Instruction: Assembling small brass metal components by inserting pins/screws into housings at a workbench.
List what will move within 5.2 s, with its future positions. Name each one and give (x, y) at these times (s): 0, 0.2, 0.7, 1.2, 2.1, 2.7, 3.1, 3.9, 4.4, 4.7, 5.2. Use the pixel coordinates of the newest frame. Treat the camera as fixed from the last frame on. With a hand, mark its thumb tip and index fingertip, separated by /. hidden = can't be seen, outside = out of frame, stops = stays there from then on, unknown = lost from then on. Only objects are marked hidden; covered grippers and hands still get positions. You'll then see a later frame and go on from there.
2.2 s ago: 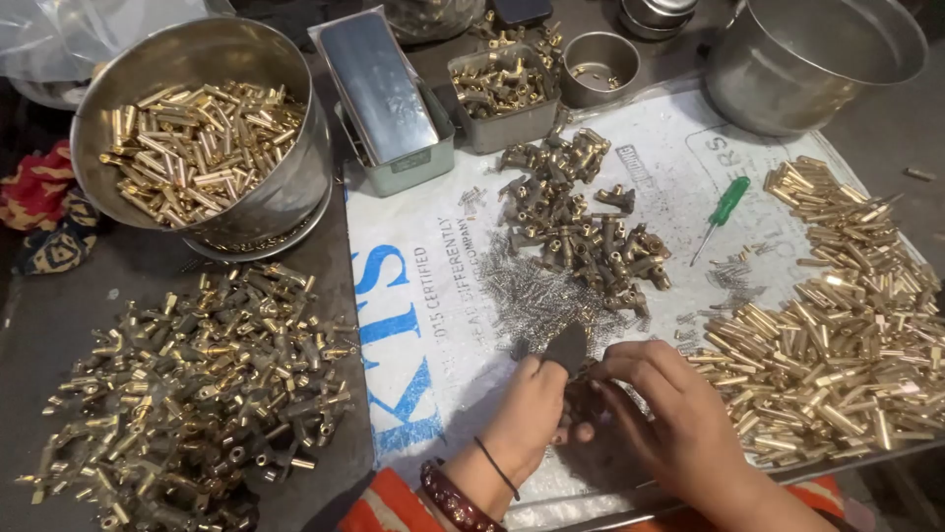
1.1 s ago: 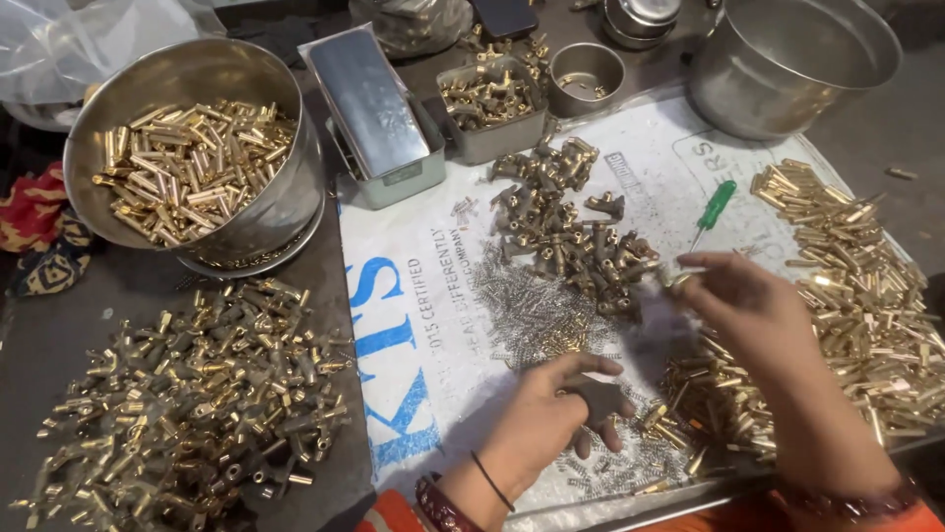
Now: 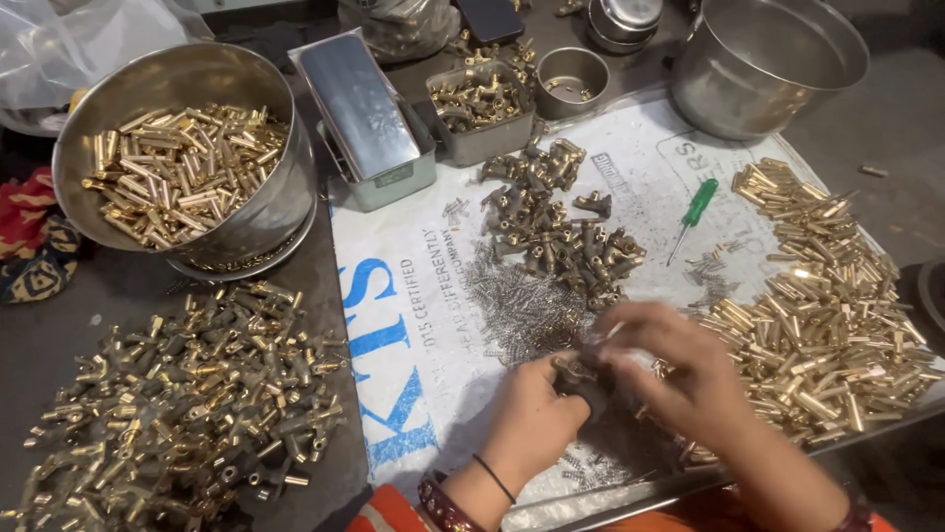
handful of brass housings: (577, 371) (559, 361) (586, 379) (599, 386) (572, 410) (564, 401) (569, 406) (567, 410) (556, 382) (559, 352) (578, 382)
left hand: (588, 396)/(602, 372) (592, 385)/(584, 351) (593, 407)/(611, 382) (596, 421)/(615, 386) (580, 381)/(600, 388) (557, 350)/(583, 372) (563, 364)/(587, 378) (583, 362)/(607, 391) (548, 334)/(579, 345) (573, 372)/(582, 348) (586, 404)/(601, 375)
right hand: (611, 362)/(601, 352) (699, 322)/(699, 302) (710, 307)/(715, 297) (630, 366)/(619, 352) (664, 340)/(659, 320) (591, 391)/(591, 372) (599, 394)/(596, 376) (622, 310)/(625, 291) (634, 339)/(624, 315) (622, 351)/(604, 326) (610, 349)/(605, 327)

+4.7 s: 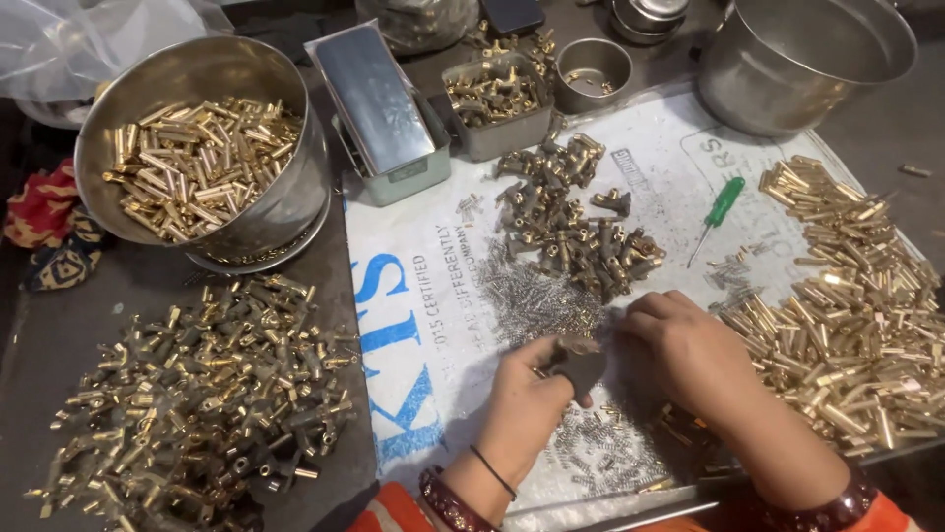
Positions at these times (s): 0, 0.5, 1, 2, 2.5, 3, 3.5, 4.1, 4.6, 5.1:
handful of brass housings: (570, 352) (589, 383) (577, 375) (588, 371) (600, 380) (598, 428) hidden hidden (567, 396) (569, 403)
left hand: (584, 373)/(594, 349) (597, 407)/(613, 376) (598, 397)/(609, 363) (597, 394)/(601, 361) (610, 407)/(614, 389) (621, 402)/(628, 413) (614, 399)/(621, 400) (601, 397)/(615, 392) (557, 338)/(584, 360) (565, 351)/(592, 359)
right hand: (635, 353)/(617, 326) (624, 351)/(619, 328) (632, 364)/(620, 358) (621, 357)/(612, 346) (634, 352)/(618, 342) (635, 395)/(613, 377) (718, 263)/(723, 250) (742, 254)/(747, 242) (614, 376)/(605, 355) (604, 376)/(605, 357)

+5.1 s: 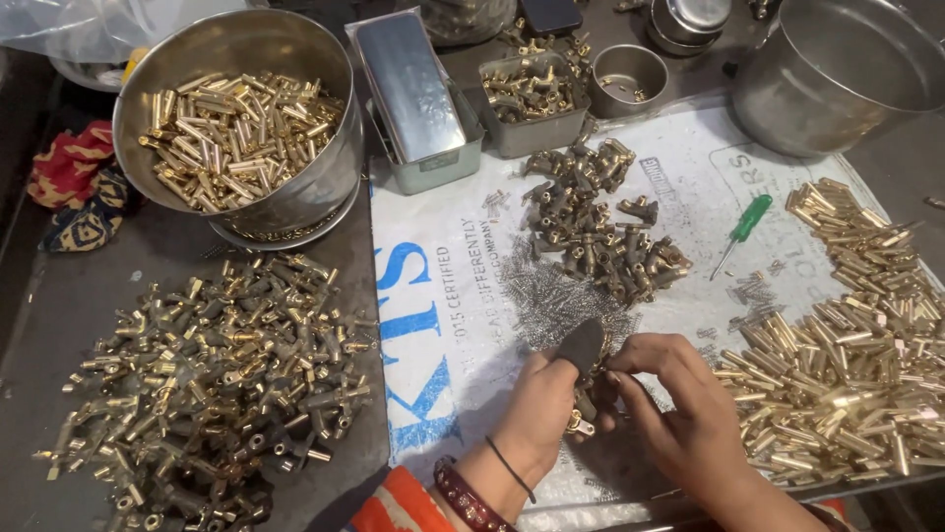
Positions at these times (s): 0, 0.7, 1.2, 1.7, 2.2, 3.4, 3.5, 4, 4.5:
handful of brass housings: (586, 405) (590, 420) (594, 415) (600, 434) (604, 439) (586, 408) (586, 410) (591, 421) (584, 408)
left hand: (585, 352)/(613, 363) (606, 363)/(626, 386) (594, 369)/(617, 387) (627, 363)/(656, 394) (638, 360)/(674, 371) (586, 346)/(614, 383) (589, 345)/(614, 381) (605, 366)/(622, 385) (580, 336)/(616, 401)
right hand: (625, 381)/(629, 361) (635, 413)/(628, 396) (630, 406)/(633, 387) (632, 393)/(613, 371) (634, 395)/(621, 400) (642, 396)/(643, 376) (666, 381)/(659, 359) (633, 412)/(633, 388) (660, 398)/(656, 378)

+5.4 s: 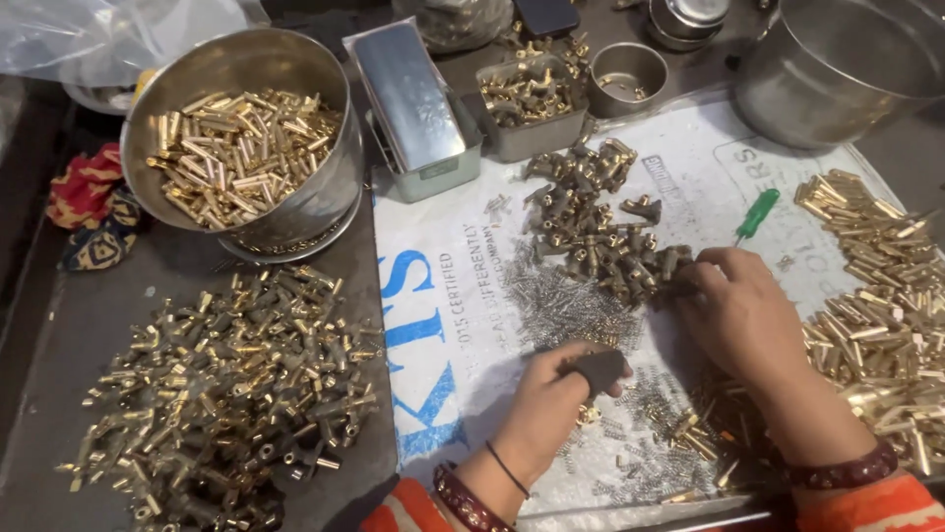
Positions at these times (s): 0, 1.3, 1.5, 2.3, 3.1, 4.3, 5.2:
handful of brass housings: (589, 405) (578, 350) (597, 355) (437, 340) (611, 421) (626, 506) (530, 386)
brass tube pin: hidden hidden hidden hidden (660, 414) (663, 490) hidden
left hand: (607, 367)/(625, 370) (610, 357)/(618, 329) (604, 387)/(620, 347) (441, 338)/(459, 276) (602, 467)/(611, 409) outside/(665, 525) (523, 339)/(550, 375)
right hand: (683, 296)/(683, 278) (642, 342)/(648, 332) (661, 348)/(654, 321) (711, 399)/(696, 377) (693, 425)/(676, 397) (677, 511)/(660, 482) (611, 417)/(591, 392)

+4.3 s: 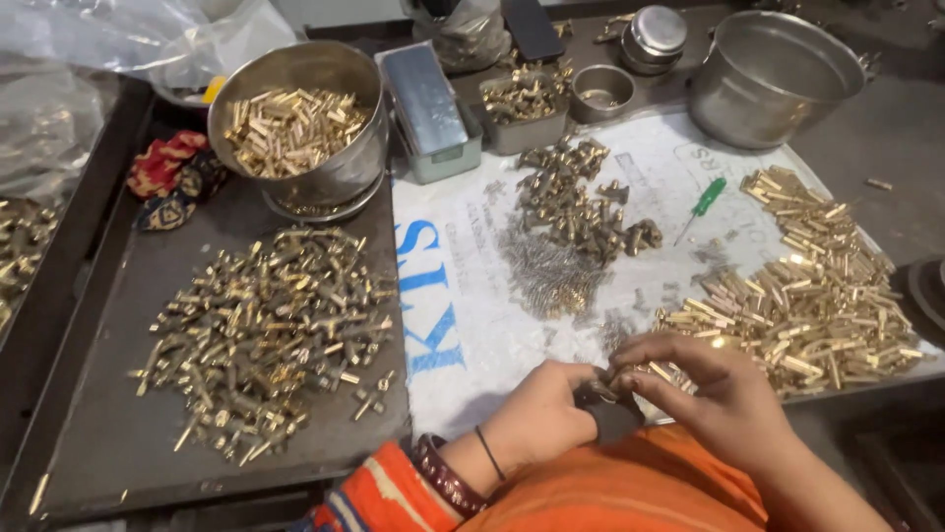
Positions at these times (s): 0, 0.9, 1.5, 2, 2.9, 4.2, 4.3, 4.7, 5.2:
handful of brass housings: (600, 390) (527, 317) (538, 324) (586, 326) (547, 338) (558, 334) (560, 337) (549, 320) (554, 330)
left hand: (624, 417)/(630, 403) (521, 282)/(543, 309) (521, 283)/(553, 322) (574, 286)/(602, 311) (538, 319)/(564, 313) (568, 346)/(577, 327) (575, 349)/(581, 334) (553, 340)/(568, 314) (558, 351)/(577, 326)
right hand: (637, 386)/(624, 366) (594, 351)/(577, 333) (592, 302)/(585, 287) (615, 309)/(618, 293) (654, 257)/(653, 245) (583, 320)/(576, 305) (582, 322)/(580, 310) (683, 304)/(690, 290) (618, 290)/(604, 278)

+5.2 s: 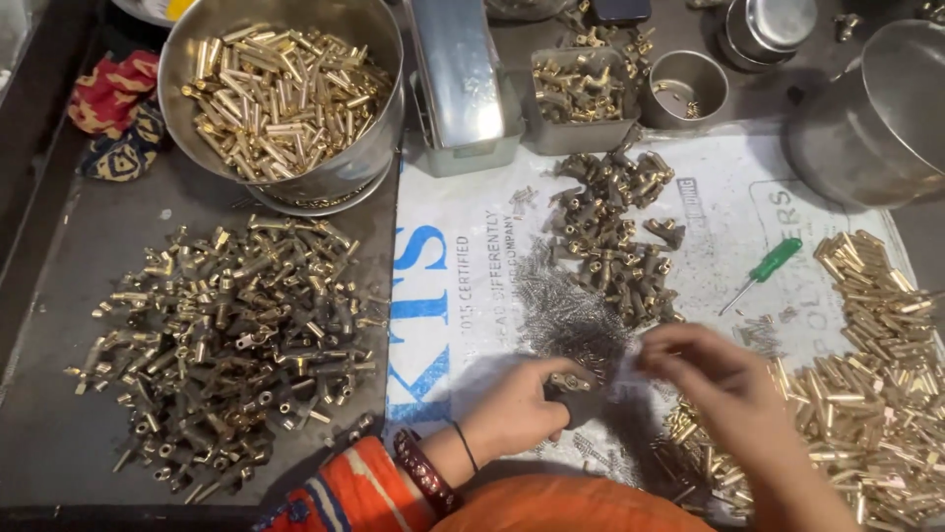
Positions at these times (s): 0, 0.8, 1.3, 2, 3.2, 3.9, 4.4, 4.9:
handful of brass housings: (569, 383) (584, 395) (543, 392) (535, 385) (553, 397) (552, 404) (557, 411) (565, 408)
left hand: (568, 413)/(597, 384) (591, 422)/(591, 419) (551, 355)/(570, 383) (548, 350)/(566, 371) (556, 358)/(576, 367) (559, 355)/(579, 377) (570, 368)/(589, 387) (565, 389)/(592, 388)
right hand: (662, 364)/(648, 341) (614, 390)/(615, 371) (615, 404)/(602, 379) (610, 389)/(601, 364) (578, 396)/(582, 378) (583, 400)/(585, 382) (589, 404)/(590, 383) (693, 318)/(693, 300)

